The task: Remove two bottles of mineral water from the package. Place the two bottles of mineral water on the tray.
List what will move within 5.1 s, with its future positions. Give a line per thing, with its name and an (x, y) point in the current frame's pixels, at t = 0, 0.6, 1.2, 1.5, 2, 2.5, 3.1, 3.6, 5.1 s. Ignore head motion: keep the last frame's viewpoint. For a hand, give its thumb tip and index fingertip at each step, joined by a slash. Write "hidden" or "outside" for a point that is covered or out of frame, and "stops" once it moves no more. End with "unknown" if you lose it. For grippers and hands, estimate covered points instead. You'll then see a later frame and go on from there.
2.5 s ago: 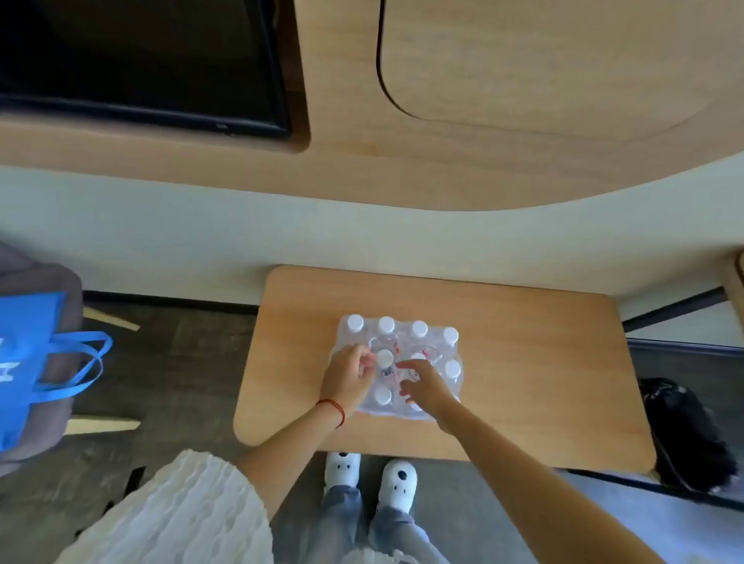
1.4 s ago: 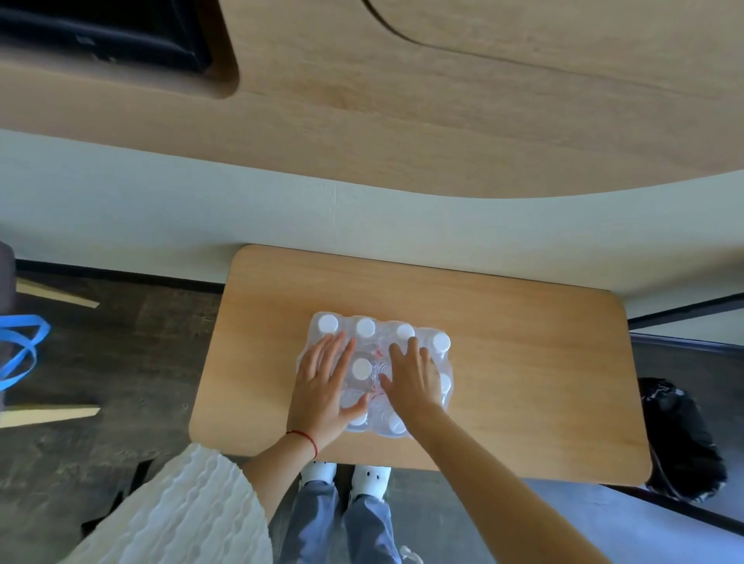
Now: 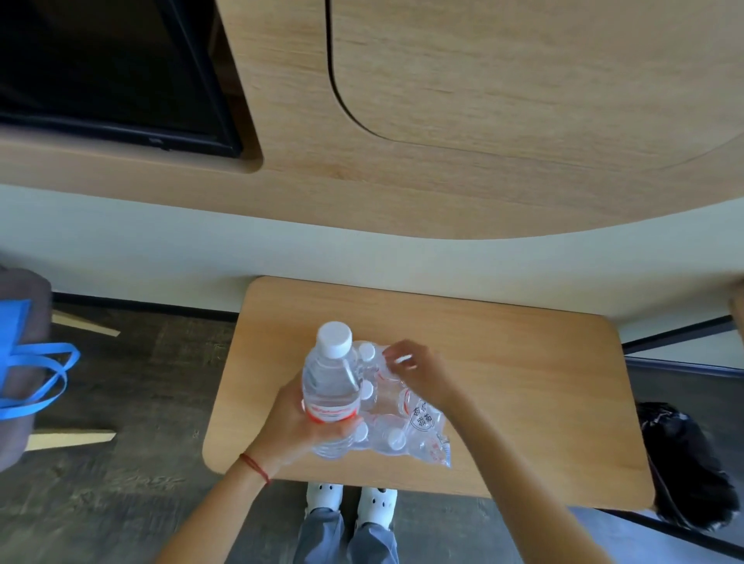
clear water bottle with white cap and red label: (331, 393) (327, 391) (350, 353) (440, 344) outside outside outside outside outside
clear water bottle with white cap and red label: hidden (368, 400) (461, 373) (572, 399) outside outside hidden hidden outside
left hand: (360, 424)/(350, 381) (350, 419)/(341, 375) (380, 389)/(371, 337) (475, 391)/(472, 345) outside outside outside outside outside
right hand: (390, 363)/(384, 355) (359, 402)/(360, 378) (497, 303)/(471, 305) (670, 298)/(606, 311) outside unknown

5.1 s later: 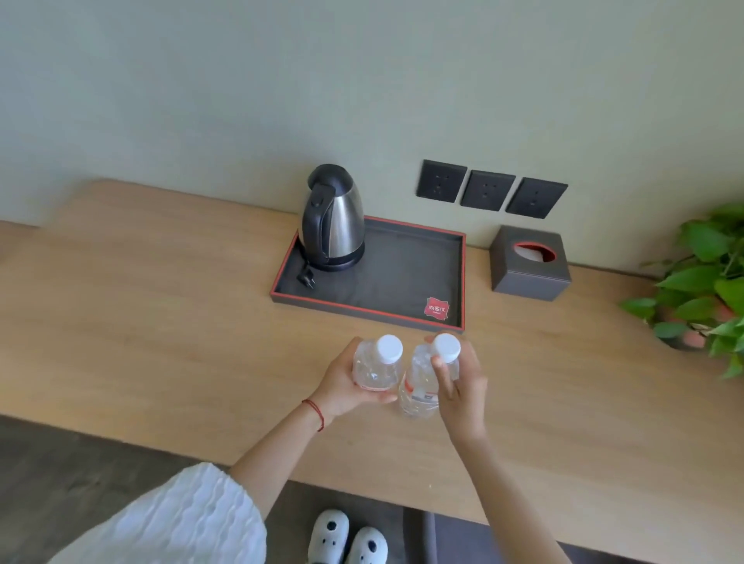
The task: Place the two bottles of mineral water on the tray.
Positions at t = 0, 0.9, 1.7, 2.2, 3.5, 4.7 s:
clear water bottle with white cap and red label: (375, 366) (375, 362) (372, 365) (377, 348) (380, 287) (409, 212)
clear water bottle with white cap and red label: (425, 378) (433, 380) (434, 284) (430, 221) (440, 213) (442, 209)
left hand: (394, 402)/(379, 354) (392, 395)/(379, 343) (400, 335)/(384, 346) (398, 331)/(383, 344) (401, 264)/(381, 255) (416, 196)/(412, 182)
right hand: (435, 349)/(428, 346) (427, 357)/(454, 350) (439, 246)/(460, 238) (434, 190)/(439, 182) (452, 181)/(452, 175) (452, 183)/(452, 173)

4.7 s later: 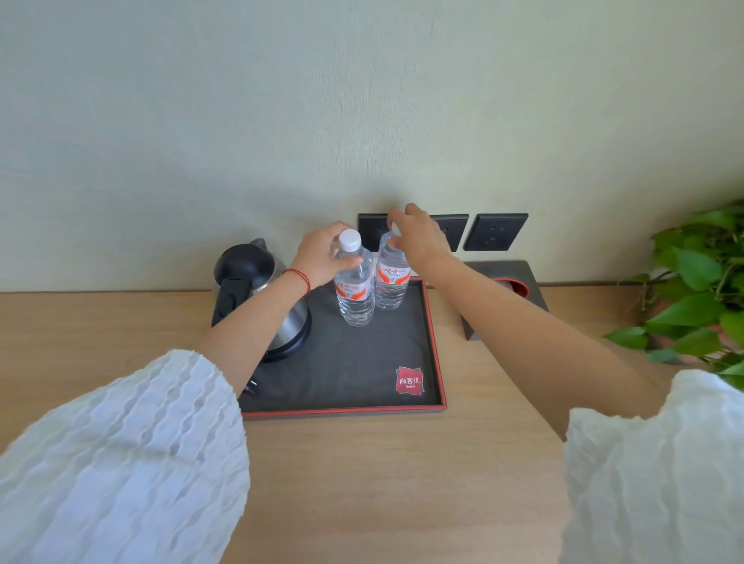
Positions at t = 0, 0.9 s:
left hand: (359, 263)/(350, 244) (370, 244)/(353, 226)

